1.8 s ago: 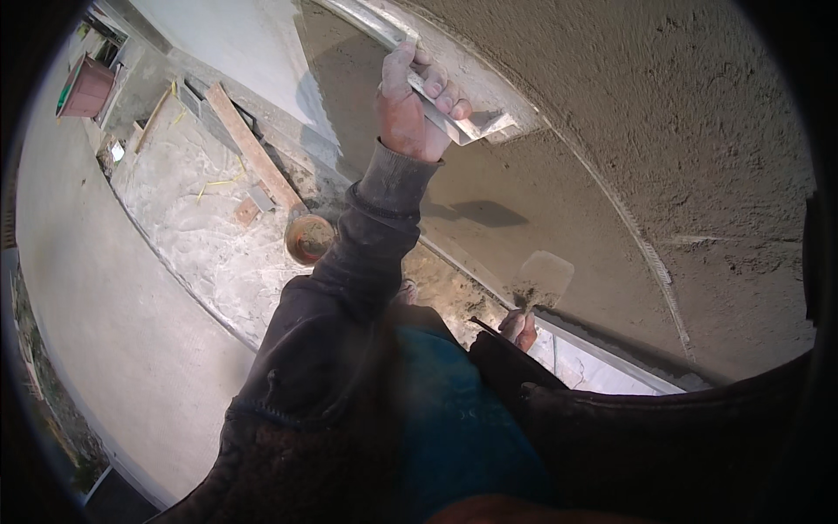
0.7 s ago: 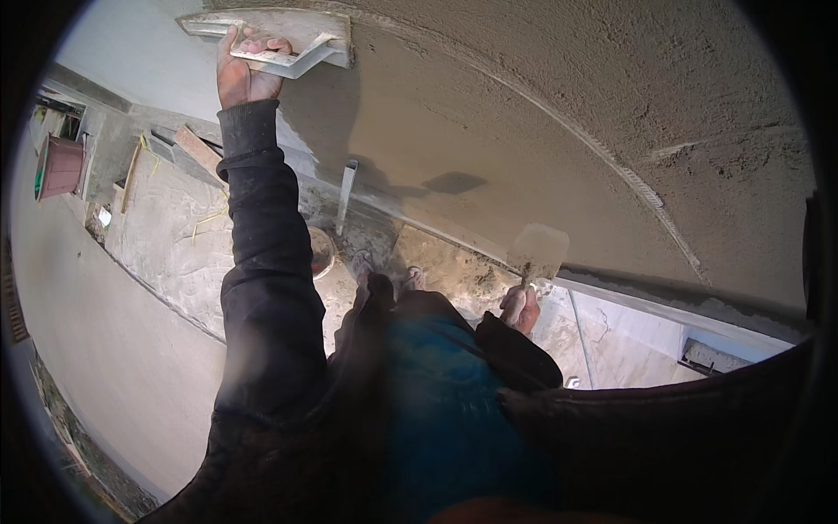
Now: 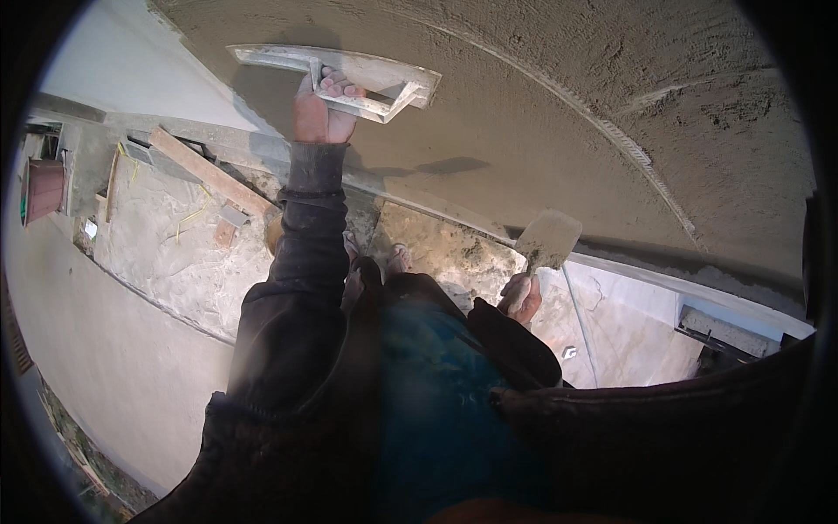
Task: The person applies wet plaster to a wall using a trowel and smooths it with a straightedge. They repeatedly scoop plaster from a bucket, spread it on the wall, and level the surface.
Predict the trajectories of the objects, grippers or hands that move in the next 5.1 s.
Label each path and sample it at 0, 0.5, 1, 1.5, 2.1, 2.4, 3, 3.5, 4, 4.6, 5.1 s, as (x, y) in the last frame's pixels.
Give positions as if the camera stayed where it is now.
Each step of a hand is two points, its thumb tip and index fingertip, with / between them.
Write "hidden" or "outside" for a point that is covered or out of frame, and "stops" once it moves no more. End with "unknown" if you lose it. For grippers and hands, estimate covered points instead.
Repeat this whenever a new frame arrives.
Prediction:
long rectangular plastering float: (335, 72) (354, 124) (421, 95) (415, 113) (505, 233) (519, 262) (577, 269) (613, 290) (777, 296) (787, 268) (803, 259)
wooden-handled trowel: (543, 246) (529, 236) (532, 248) (528, 231) (469, 216) (528, 210) (545, 215) (543, 234) (458, 183) (348, 162) (358, 154)
left hand: (318, 69)/(324, 74) (338, 125)/(347, 129) (403, 92)/(419, 99) (403, 110)/(417, 119) (494, 254)/(500, 239) (514, 264)/(523, 257) (522, 291)/(542, 274) (513, 316)/(550, 291) (455, 249)/(472, 234) (383, 219)/(388, 196) (389, 210)/(398, 189)
right hand: (527, 280)/(513, 285) (520, 271)/(508, 278) (520, 286)/(511, 291) (515, 271)/(509, 278) (510, 259)/(525, 252) (532, 273)/(532, 270) (545, 298)/(560, 282) (573, 305)/(587, 298) (765, 306)/(763, 300) (787, 272)/(786, 277) unknown

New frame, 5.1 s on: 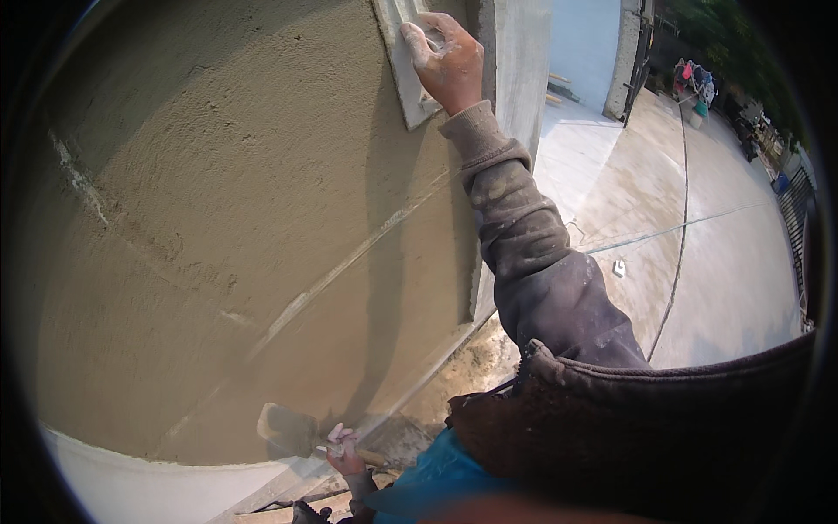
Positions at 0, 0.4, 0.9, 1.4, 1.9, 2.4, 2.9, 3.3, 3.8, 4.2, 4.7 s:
long rectangular plastering float: (406, 42) (352, 57) (220, 111) (240, 196) (428, 97) (359, 143) (350, 152) (236, 268) (165, 331) (103, 367) (172, 342)
wooden-handled trowel: (300, 436) (293, 447) (290, 450) (284, 453) (284, 475) (284, 489) (285, 489) (278, 485) (276, 499) (271, 519) outside
left hand: (348, 438)/(338, 425) (341, 451)/(330, 437) (331, 458)/(321, 445) (327, 460)/(317, 446) (331, 471)/(318, 462) (325, 483)/(313, 471) (326, 483)/(315, 472) (322, 484)/(311, 472) (317, 493)/(306, 484) (308, 507)/(297, 498) (314, 523)/(302, 515)
right hand: (407, 30)/(420, 21) (350, 55)/(365, 36) (264, 121)/(269, 90) (268, 207)/(255, 181) (426, 98)/(439, 86) (363, 139)/(372, 115) (349, 166)/(359, 137) (267, 271)/(233, 260) (211, 366)/(184, 327) (110, 405)/(91, 371) (143, 331)/(115, 292)

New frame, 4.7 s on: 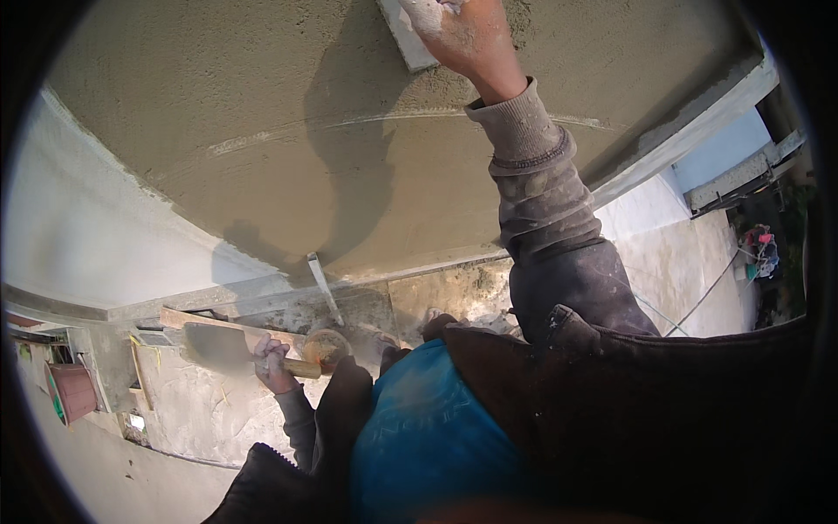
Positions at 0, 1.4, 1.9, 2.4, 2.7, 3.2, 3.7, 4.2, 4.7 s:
long rectangular plastering float: (409, 24) (319, 183) (313, 207) (352, 182) (388, 198) (524, 182) (568, 161) (580, 153) (556, 176)
wooden-handled trowel: (230, 351) (348, 383) (418, 400) (329, 343) (317, 327) stops
left hand: (275, 352)/(266, 336) (395, 393)/(388, 393) (434, 411)/(428, 417) (355, 334)/(349, 338) (333, 320)/(330, 322) (326, 311)/(327, 311) (322, 309)/(322, 307) (325, 312)/(325, 312) (328, 316)/(326, 317)
right hand: outside (330, 216)/(318, 180) (322, 232)/(313, 202) (342, 212)/(348, 171) (383, 222)/(388, 192) (520, 187)/(535, 178) (570, 164)/(580, 159) (582, 153)/(589, 149) (563, 170)/(572, 166)

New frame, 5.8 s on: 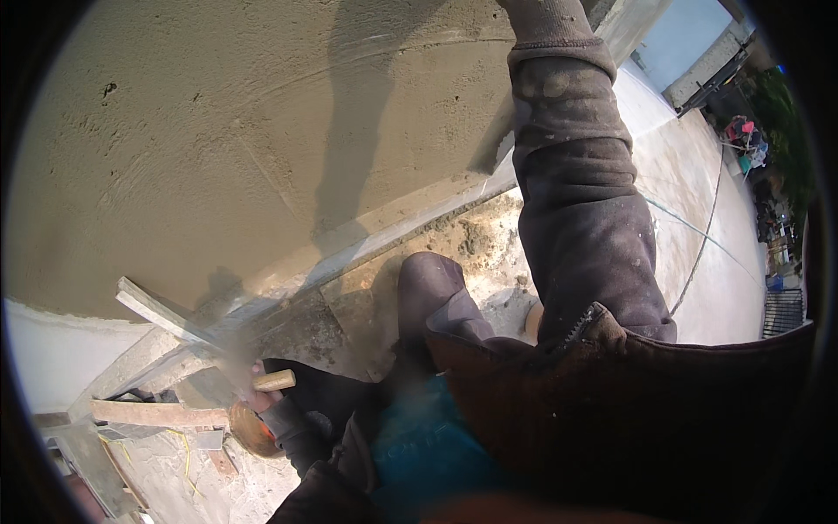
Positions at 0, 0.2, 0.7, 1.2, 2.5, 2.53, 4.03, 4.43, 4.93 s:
long rectangular plastering float: hidden hidden hidden (367, 174) (200, 292) (207, 291) (401, 170) (410, 105) (403, 130)
wooden-handled trowel: (220, 388) (215, 397) (214, 393) (215, 389) (171, 416) (171, 419) (150, 388) (145, 389) (143, 401)
left hand: (243, 370)/(239, 376) (242, 375)/(239, 378) (239, 376)/(238, 383) (248, 367)/(243, 371) (179, 373)/(172, 376) (179, 375)/(172, 378) (160, 348)/(160, 340) (162, 341)/(154, 339) (155, 345)/(149, 340)

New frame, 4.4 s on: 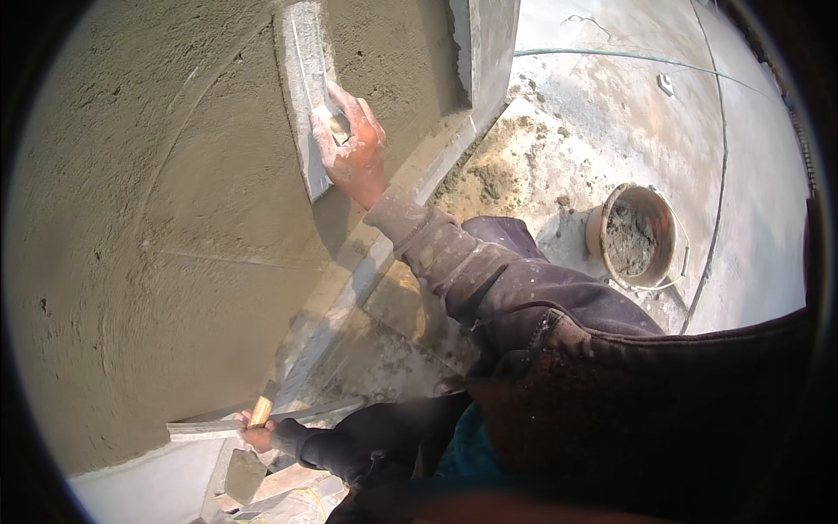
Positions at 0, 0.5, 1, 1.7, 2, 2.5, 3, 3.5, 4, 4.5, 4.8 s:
long rectangular plastering float: (309, 98) (330, 123) (267, 140) (303, 109) (220, 254) (326, 90) (443, 26) (405, 24) (334, 95) (432, 45) (423, 52)
wooden-handled trowel: (246, 466) (249, 477) (256, 475) (259, 479) (257, 477) (264, 481) (263, 477) (260, 479) (258, 471) stops
left hand: (244, 419)/(239, 420) (241, 425)/(236, 422) (245, 427)/(245, 425) (254, 440)/(248, 434) (248, 436)/(247, 432) (253, 441)/(248, 436) (248, 438)/(245, 439) (242, 443)/(237, 443) (239, 429)/(235, 429) (238, 438)/(233, 438) (240, 439)/(235, 440)
right hand: (318, 127)/(333, 93) (341, 120)/(357, 101) (272, 177)/(282, 132) (298, 104)/(306, 70) (256, 263)/(241, 237) (330, 88)/(337, 58) (441, 34)/(455, 19) (397, 22)/(409, 6) (358, 119)/(365, 91) (437, 41)/(446, 31) (427, 58)/(435, 45)

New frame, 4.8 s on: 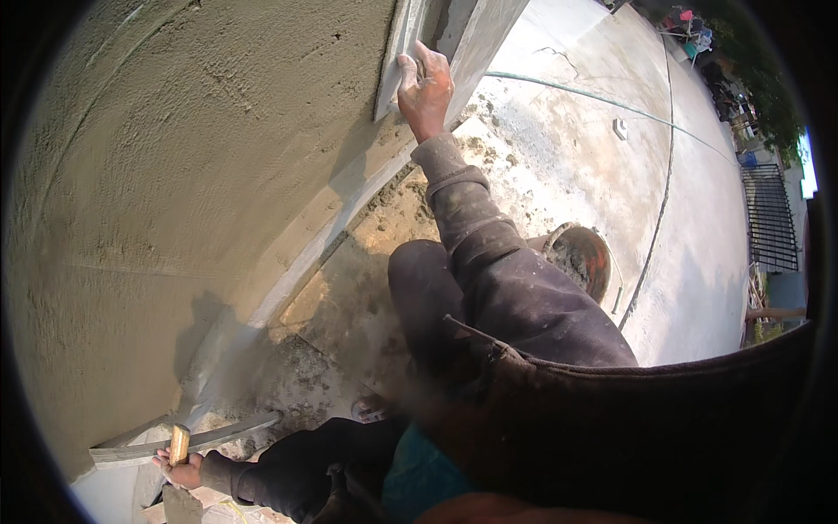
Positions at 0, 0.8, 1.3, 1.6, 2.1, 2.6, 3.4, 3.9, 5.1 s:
long rectangular plastering float: (399, 50) (337, 79) (409, 90) (396, 94) (322, 133) (233, 199) (214, 222) (238, 190) (275, 129)
right hand: (402, 58)/(414, 46) (343, 90)/(357, 71) (420, 76)/(427, 64) (410, 80)/(416, 68) (326, 142)/(337, 128) (245, 230)/(253, 210) (235, 274)/(242, 262) (246, 229)/(249, 217) (285, 173)/(288, 162)

